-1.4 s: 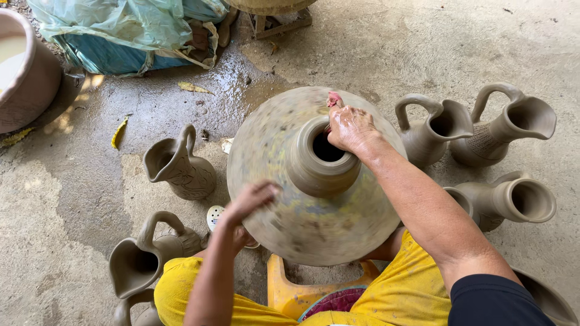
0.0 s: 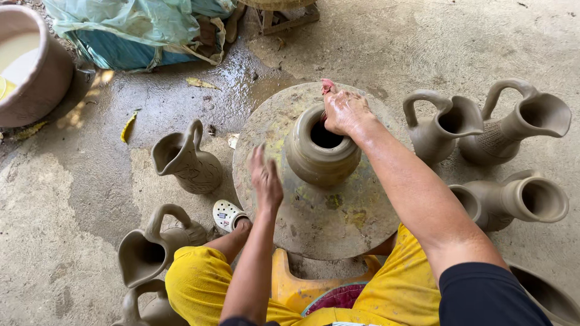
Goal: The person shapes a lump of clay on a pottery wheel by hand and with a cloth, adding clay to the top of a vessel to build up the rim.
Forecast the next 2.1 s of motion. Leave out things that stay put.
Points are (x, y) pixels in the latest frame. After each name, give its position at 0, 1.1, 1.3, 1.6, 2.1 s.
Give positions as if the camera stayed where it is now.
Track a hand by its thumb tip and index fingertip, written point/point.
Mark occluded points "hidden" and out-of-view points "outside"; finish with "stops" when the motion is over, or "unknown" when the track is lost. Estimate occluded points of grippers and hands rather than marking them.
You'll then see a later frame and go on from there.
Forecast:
small pink cloth: (327, 87) (325, 89) (333, 90) (341, 89) (341, 89)
left hand: (270, 162)/(263, 149) (242, 164)/(219, 168) (248, 193)/(230, 205) (339, 256)/(324, 247) (351, 281)/(342, 266)
right hand: (337, 117)/(335, 83) (335, 124)/(333, 112) (340, 119)/(339, 93) (344, 122)/(347, 106) (348, 117)/(349, 104)

